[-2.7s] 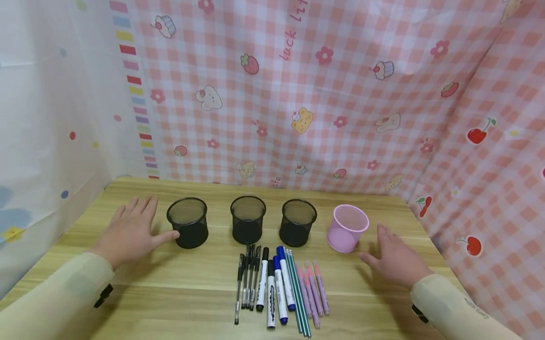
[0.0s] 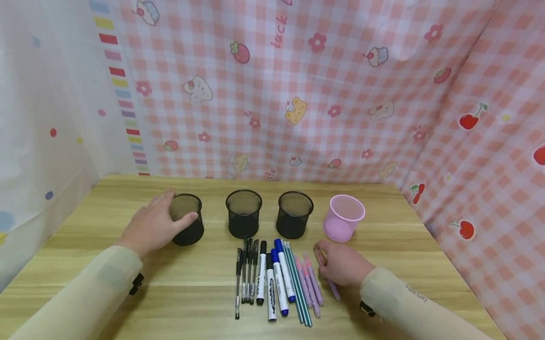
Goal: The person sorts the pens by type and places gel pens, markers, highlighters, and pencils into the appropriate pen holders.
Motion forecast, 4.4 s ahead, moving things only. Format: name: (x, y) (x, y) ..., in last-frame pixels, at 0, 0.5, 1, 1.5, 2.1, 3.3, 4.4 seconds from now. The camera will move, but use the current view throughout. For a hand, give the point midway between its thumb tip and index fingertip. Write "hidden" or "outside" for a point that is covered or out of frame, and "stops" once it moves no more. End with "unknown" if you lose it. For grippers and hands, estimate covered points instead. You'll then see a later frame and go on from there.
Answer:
pink-purple highlighter: (329, 278) (323, 257) (300, 230) (279, 212) (245, 198) (209, 198) (206, 202)
right hand: (314, 256) (312, 234) (299, 211) (283, 196) (252, 183) (219, 185) (214, 192)

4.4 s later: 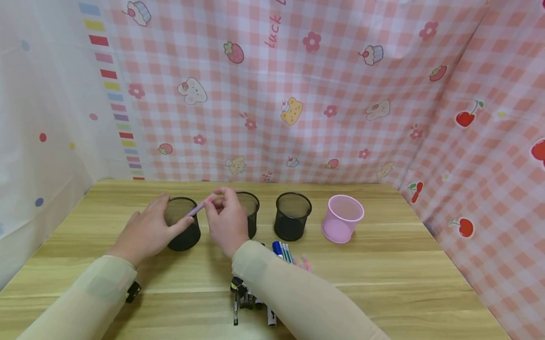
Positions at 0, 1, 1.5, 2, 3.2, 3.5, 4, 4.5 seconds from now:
pink-purple highlighter: (202, 205) (178, 212) hidden hidden hidden hidden hidden hidden
right hand: (210, 195) (206, 201) (221, 201) (258, 210) (301, 251) (300, 259) stops

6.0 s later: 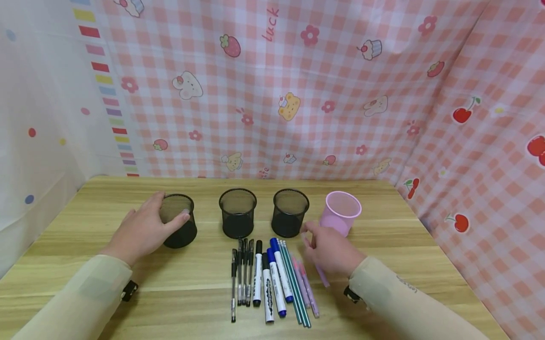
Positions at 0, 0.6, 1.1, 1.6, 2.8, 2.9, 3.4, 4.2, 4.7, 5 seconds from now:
pink-purple highlighter: (318, 263) (301, 244) (294, 228) (286, 220) (255, 202) (251, 201) (238, 196) (217, 196) (212, 198) (209, 200)
right hand: (299, 238) (295, 222) (293, 208) (290, 202) (268, 190) (264, 189) (251, 186) (231, 187) (226, 188) (223, 189)

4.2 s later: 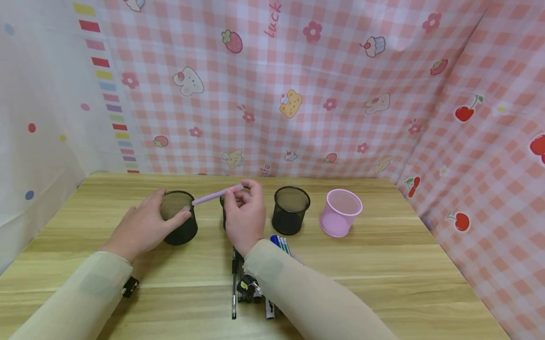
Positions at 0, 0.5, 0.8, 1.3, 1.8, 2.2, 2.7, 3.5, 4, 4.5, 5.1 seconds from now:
pink-purple highlighter: (218, 194) (213, 196) (210, 197) (203, 199) (194, 203) (185, 208) stops
right hand: (233, 185) (227, 186) (224, 187) (217, 191) (209, 195) (207, 198) (214, 203) (262, 216) (290, 234) (295, 251) (295, 259)

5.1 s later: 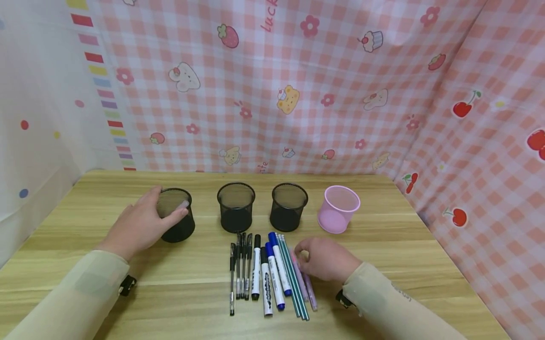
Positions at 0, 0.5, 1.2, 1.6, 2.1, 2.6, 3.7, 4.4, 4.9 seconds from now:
pink-purple highlighter: (308, 286) (313, 285) (313, 285) (315, 283) (317, 281) (316, 276) (295, 248) (282, 225) (272, 213)
right hand: (293, 256) (297, 259) (300, 262) (301, 263) (300, 260) (296, 251) (290, 224) (288, 209) (282, 199)

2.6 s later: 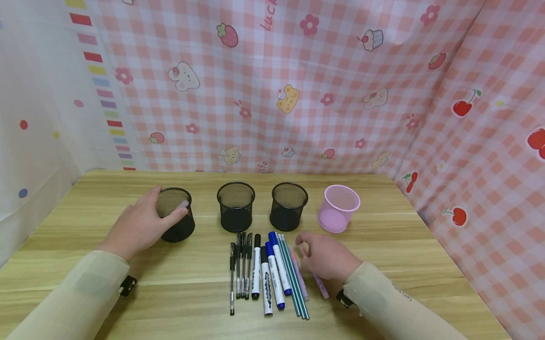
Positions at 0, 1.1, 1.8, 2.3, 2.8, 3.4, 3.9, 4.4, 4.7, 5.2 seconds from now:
pink-purple highlighter: (316, 276) (295, 248) (283, 226) (274, 214) (259, 203) (242, 189) (230, 184) (212, 188) (204, 191) (202, 194)
right hand: (296, 250) (290, 223) (288, 208) (282, 198) (271, 190) (255, 178) (241, 176) (225, 178) (216, 181) (214, 183)

